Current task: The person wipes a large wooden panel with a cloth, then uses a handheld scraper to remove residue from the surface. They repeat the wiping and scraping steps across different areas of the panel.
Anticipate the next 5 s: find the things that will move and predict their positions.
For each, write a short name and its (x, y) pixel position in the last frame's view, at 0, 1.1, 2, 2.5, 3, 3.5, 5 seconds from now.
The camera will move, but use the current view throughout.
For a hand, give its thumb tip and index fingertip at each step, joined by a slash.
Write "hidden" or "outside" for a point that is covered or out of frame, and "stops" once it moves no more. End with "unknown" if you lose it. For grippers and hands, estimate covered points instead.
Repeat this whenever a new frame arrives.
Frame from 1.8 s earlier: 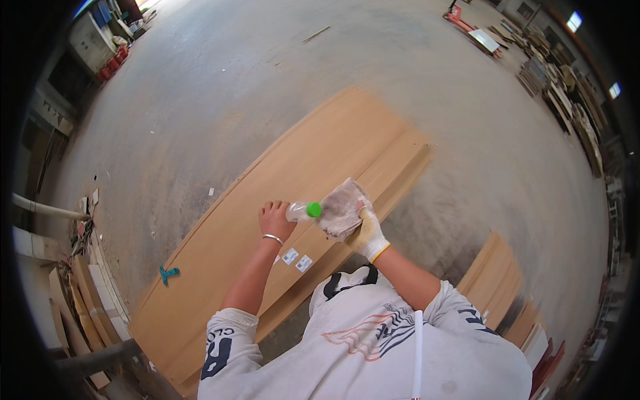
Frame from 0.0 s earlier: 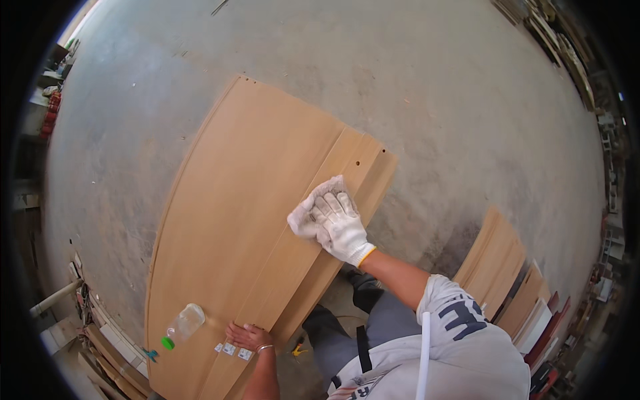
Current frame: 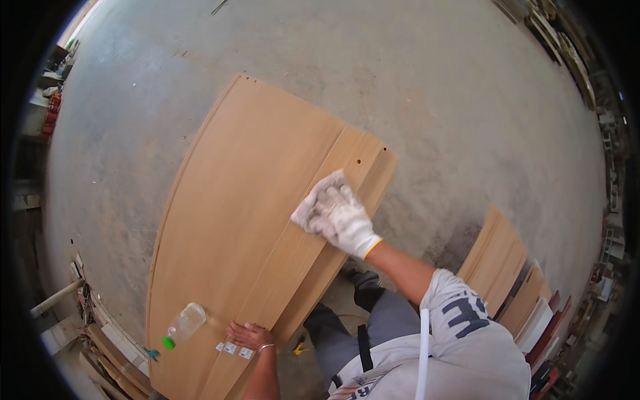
dirty whitish cloth: (319, 201) (277, 253) (315, 219) (374, 127) (337, 177) (399, 135) (357, 164)
right hand: (338, 190)/(335, 168) (287, 257)/(274, 238) (330, 227)/(317, 209) (367, 155)/(373, 131) (336, 198)/(333, 178) (367, 163)/(376, 140) (355, 186)/(356, 161)

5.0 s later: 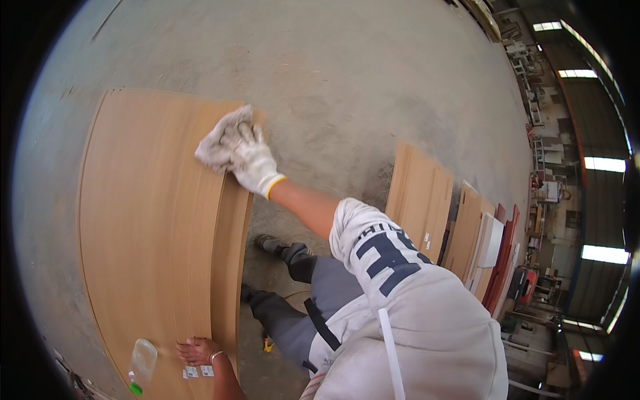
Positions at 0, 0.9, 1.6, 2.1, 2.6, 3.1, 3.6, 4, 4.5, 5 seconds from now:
dirty whitish cloth: (224, 138) (213, 272) (253, 105) (307, 202) (303, 205) (193, 276) (197, 376) (208, 394) (178, 387) (169, 398)
left hand: (186, 338)/(175, 344) (190, 344)/(177, 348) (196, 327)/(172, 327) (231, 226)/(220, 195) (236, 226)/(226, 197) (287, 307)/(270, 297) (290, 336)/(286, 334) (245, 391)/(241, 393) (194, 399)/outside (196, 398)/(195, 398)
right hand: (229, 161)/(223, 136) (230, 285)/(208, 273) (261, 125)/(259, 115) (311, 206)/(311, 193) (312, 208)/(307, 196) (209, 290)/(185, 277) (203, 371)/(189, 373) (228, 387)/(205, 390) (174, 377)/(168, 382) outside/(131, 395)

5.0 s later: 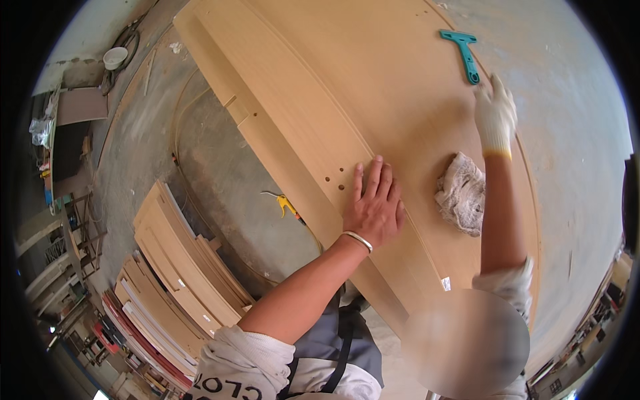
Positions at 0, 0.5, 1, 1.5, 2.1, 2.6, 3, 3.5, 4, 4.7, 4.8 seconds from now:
teal handheld scraper: (464, 51) (456, 99) (403, 367) (450, 392) (460, 387) stops
left hand: (401, 203)/(392, 180) (383, 195)/(381, 170) (358, 150)/(368, 130) (454, 298)/(464, 286) (456, 296)/(458, 281) (456, 294)/(458, 277) (456, 294)/(458, 278) (457, 295)/(459, 279) (457, 289)/(459, 272) stops
right hand: (481, 87)/(495, 79) (455, 111)/(459, 111) (387, 373)/(403, 353) (439, 392)/(447, 387) (457, 384)/(458, 382) (457, 383)/(457, 381) (456, 383)/(457, 381) stops

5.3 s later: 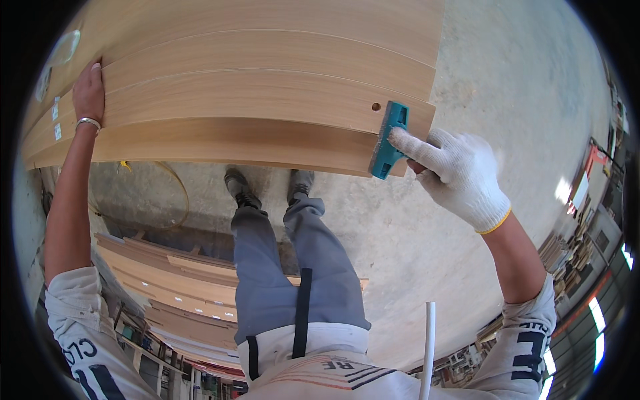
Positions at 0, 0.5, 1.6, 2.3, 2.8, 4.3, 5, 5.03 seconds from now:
teal handheld scraper: (393, 141) (390, 139) (363, 126) (223, 110) (166, 106) (83, 127) (75, 138) (76, 143)
left hand: (95, 65)/(97, 56) (100, 63)/(102, 55) (106, 59)/(106, 51) (116, 56)/(109, 49) (84, 78)/(81, 62) (72, 106)/(67, 90) (109, 188)/(101, 173) (123, 195)/(114, 180)
right hand: (421, 162)/(397, 138) (417, 156)/(391, 135) (397, 143)/(363, 121) (254, 114)/(221, 103) (186, 106)/(159, 102) (86, 125)/(83, 120) (80, 136)/(75, 133) (79, 140)/(74, 138)

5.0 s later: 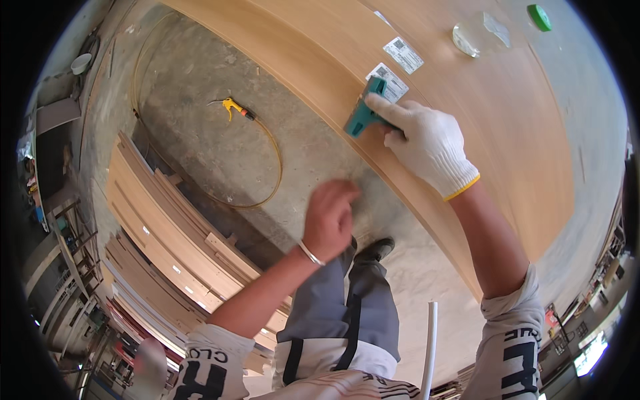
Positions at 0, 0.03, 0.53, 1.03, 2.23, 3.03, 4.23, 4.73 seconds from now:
teal handheld scraper: (368, 109) (365, 116) (342, 277) (376, 262) (372, 88) (270, 12) outside outside
left hand: (342, 198)/(351, 178) (356, 222)/(366, 204) (350, 168)/(363, 134) (368, 177)/(388, 133) (420, 195)/(431, 177) (432, 197)/(444, 180) (434, 203)/(456, 178) (383, 101)/(399, 93)
right hand: (392, 132)/(374, 107) (388, 134)/(370, 109) (354, 289)/(349, 262) (388, 278)/(389, 258) (398, 123)/(374, 78) (287, 26)/(273, 7) outside outside

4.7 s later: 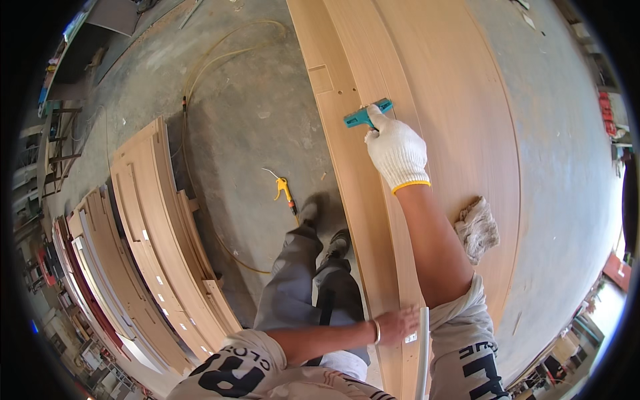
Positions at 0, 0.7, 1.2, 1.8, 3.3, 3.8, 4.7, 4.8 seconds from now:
teal handheld scraper: (369, 116) (349, 56) (328, 2) outside (287, 191) (322, 306) (376, 245) (382, 250)
left hand: (404, 336)/(413, 325) (399, 246)/(411, 229) (398, 248)/(417, 231) (406, 249)/(430, 229) (307, 287)/(328, 271) (372, 218)/(385, 213) (404, 225)/(426, 209) (403, 225)/(426, 208)
right hand: (374, 131)/(373, 111) (355, 71)/(354, 54) (333, 7)/(334, 1) outside (283, 209)/(294, 205) (324, 309)/(315, 299) (379, 247)/(385, 234) (384, 255)/(391, 239)

